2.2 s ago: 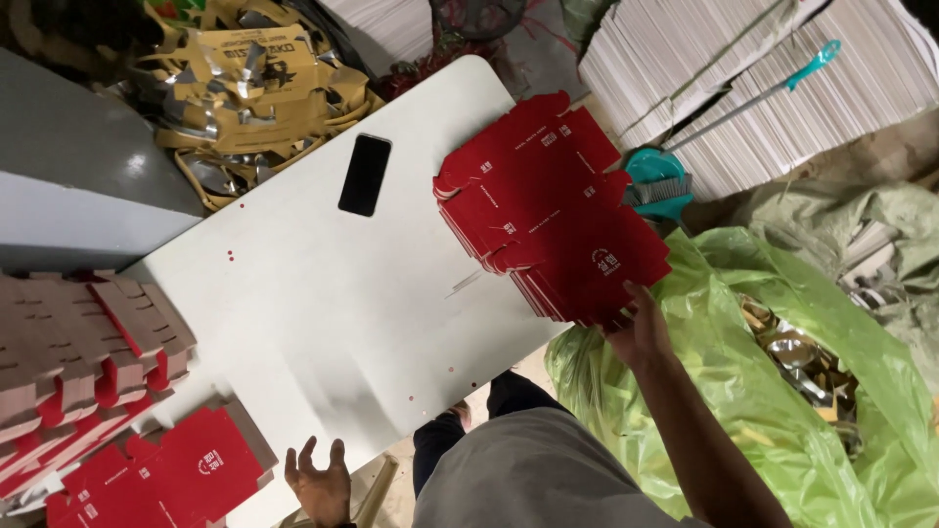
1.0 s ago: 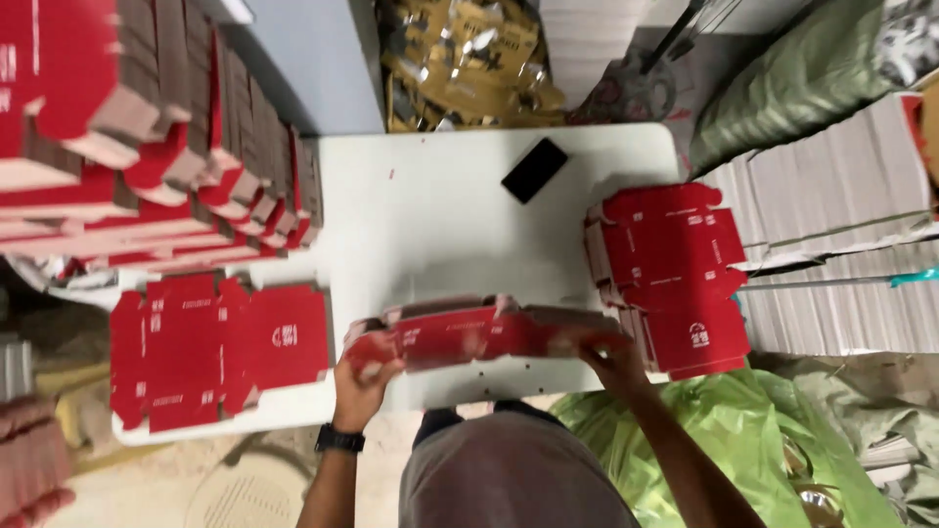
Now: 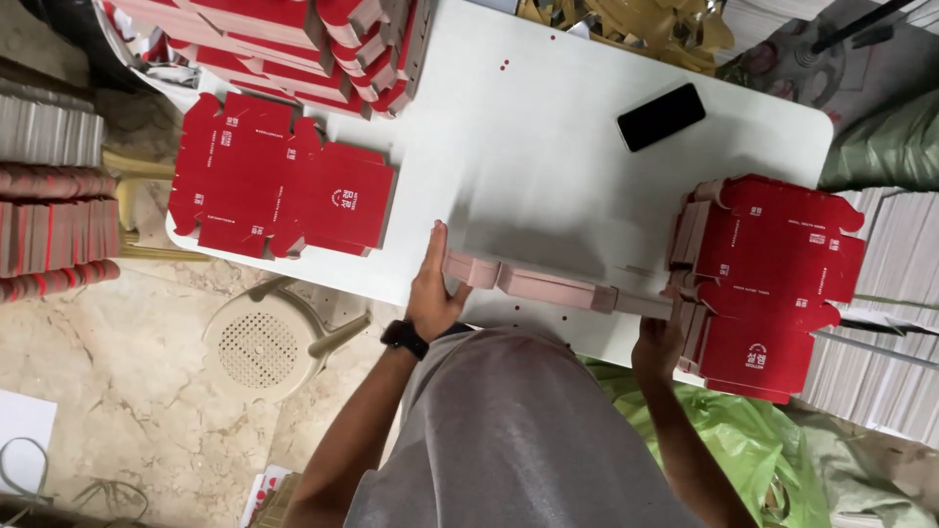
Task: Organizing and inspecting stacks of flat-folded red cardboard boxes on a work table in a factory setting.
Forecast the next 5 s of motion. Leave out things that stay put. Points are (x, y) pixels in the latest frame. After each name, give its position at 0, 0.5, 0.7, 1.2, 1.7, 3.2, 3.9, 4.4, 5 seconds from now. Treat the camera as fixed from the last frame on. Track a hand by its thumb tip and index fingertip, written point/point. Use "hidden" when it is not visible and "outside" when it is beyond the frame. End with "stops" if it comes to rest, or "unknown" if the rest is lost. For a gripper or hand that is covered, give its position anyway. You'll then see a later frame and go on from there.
bundle of flat red cardboard boxes: (550, 287) (555, 251) (558, 268) (518, 360) (474, 386) outside outside outside outside
left hand: (466, 282)/(440, 223) (485, 210)/(471, 207) (402, 180)/(379, 168) (364, 254)/(414, 244) (327, 320)/(360, 303) outside/(566, 462) outside/(636, 482) outside outside
right hand: (645, 323)/(667, 295) (671, 296)/(680, 282) (744, 340)/(772, 276) (691, 343)/(614, 282) (601, 330)/(588, 325) outside outside outside outside

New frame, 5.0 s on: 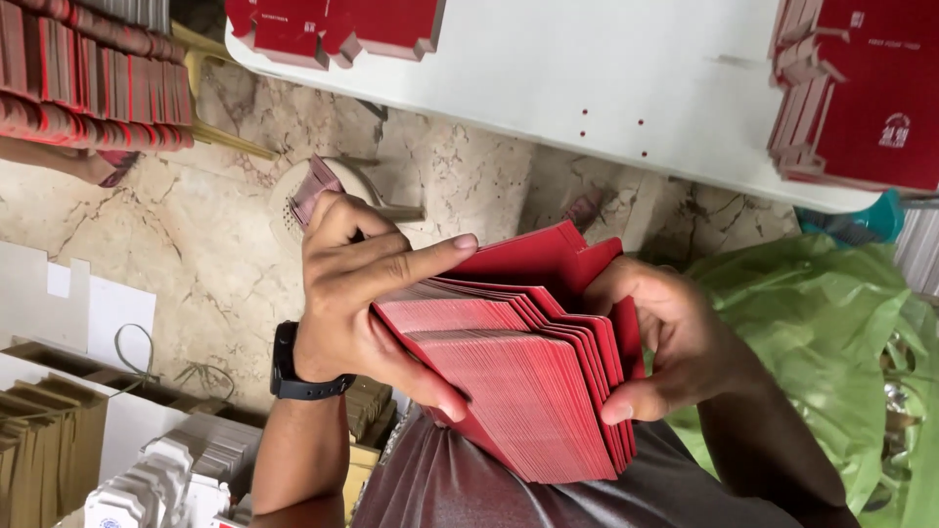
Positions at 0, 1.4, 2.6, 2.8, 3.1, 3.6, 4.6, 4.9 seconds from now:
bundle of flat red cardboard boxes: (506, 352) (551, 320) (558, 419) (566, 423) (589, 420) (606, 402) (551, 394) (541, 400)
left hand: (458, 435)/(460, 245) (502, 401)/(523, 202) (507, 513)/(535, 319) (518, 519)/(546, 324) (536, 521)/(572, 325) (563, 488)/(603, 292) (525, 475)/(548, 279) (509, 481)/(535, 284)
right hand: (610, 414)/(593, 320) (642, 320)/(694, 290) (625, 496)/(632, 413) (631, 499)/(645, 419) (653, 499)/(668, 426) (672, 407)/(652, 386) (613, 444)/(612, 401) (579, 479)/(606, 405)

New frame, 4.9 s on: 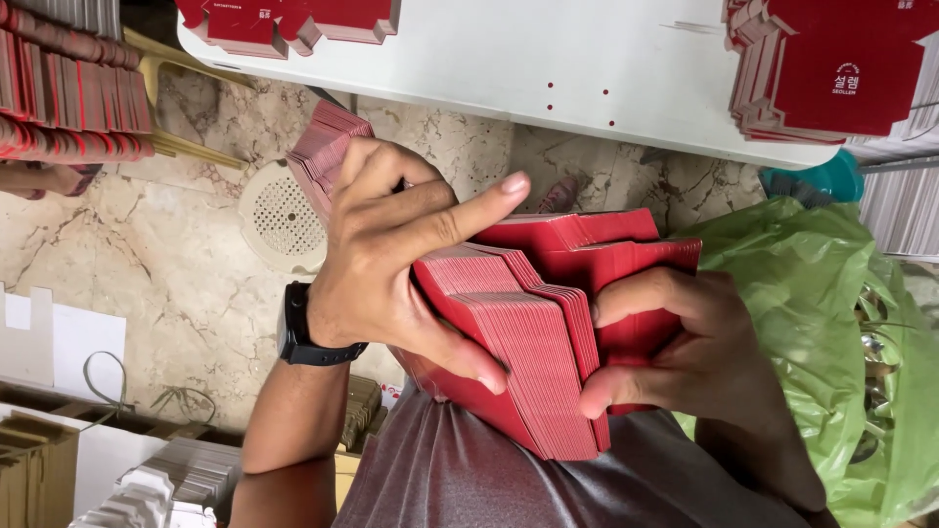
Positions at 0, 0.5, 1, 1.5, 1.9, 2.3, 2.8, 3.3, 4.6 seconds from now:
bundle of flat red cardboard boxes: (528, 323) (527, 316) (541, 304) (538, 311) (534, 306) (536, 314) (540, 314) (537, 311) (518, 293)
left hand: (501, 408)/(511, 189) (490, 408)/(507, 191) (508, 389)/(523, 165) (505, 400)/(526, 177) (505, 396)/(508, 163) (515, 405)/(531, 174) (510, 414)/(532, 182) (515, 405)/(531, 172) (500, 396)/(517, 167)
right hand: (574, 405)/(596, 327) (583, 402)/(600, 325) (597, 310)/(586, 298) (581, 391)/(599, 301) (607, 339)/(686, 283) (576, 405)/(598, 303) (573, 405)/(601, 311) (566, 397)/(595, 304) (544, 368)/(581, 280)

